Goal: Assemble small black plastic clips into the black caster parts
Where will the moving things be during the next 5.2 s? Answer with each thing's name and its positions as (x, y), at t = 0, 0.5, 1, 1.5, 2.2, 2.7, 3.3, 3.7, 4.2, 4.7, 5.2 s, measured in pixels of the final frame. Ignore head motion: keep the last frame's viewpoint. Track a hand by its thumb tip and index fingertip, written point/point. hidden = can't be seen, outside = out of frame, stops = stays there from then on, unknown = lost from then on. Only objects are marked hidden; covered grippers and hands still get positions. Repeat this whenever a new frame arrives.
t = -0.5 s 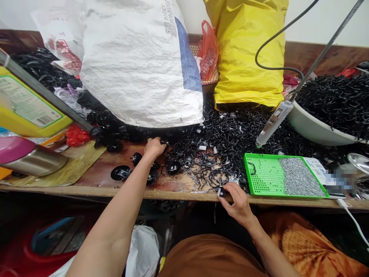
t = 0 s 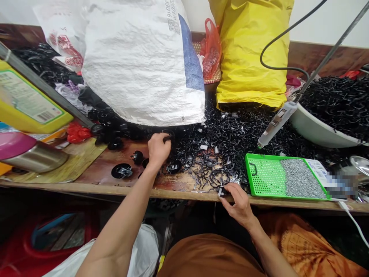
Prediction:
round black caster part: (167, 139) (202, 160) (209, 190) (213, 195) (216, 198) (213, 199) (211, 197) (213, 198) (201, 193) (186, 182) (185, 182)
small black clip with white insert: (222, 192) (223, 193) (217, 196) (216, 197) (220, 201) (214, 201) (212, 199) (213, 200) hidden hidden hidden
left hand: (170, 142)/(172, 137) (203, 160)/(206, 158) (210, 185)/(213, 178) (220, 200)/(220, 188) (222, 201)/(223, 195) (219, 206)/(221, 193) (215, 202)/(218, 190) (217, 204)/(219, 192) (205, 195)/(205, 184) (188, 181)/(188, 172) (190, 175)/(188, 167)
right hand: (225, 196)/(223, 190) (225, 196)/(224, 190) (218, 201)/(220, 193) (217, 201)/(217, 197) (217, 208)/(221, 202) (219, 206)/(218, 204) (214, 206)/(215, 201) (219, 204)/(217, 201) (215, 208)/(214, 199) (216, 204)/(216, 199) (217, 203)/(217, 199)

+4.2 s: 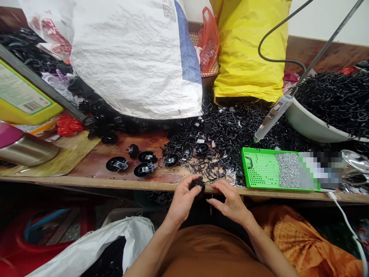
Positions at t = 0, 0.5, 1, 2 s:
round black caster part: (197, 185) (182, 175) (182, 174) (203, 158)
left hand: (201, 186)/(202, 177) (184, 174)/(184, 166) (186, 167)/(184, 160) (201, 143)/(206, 142)

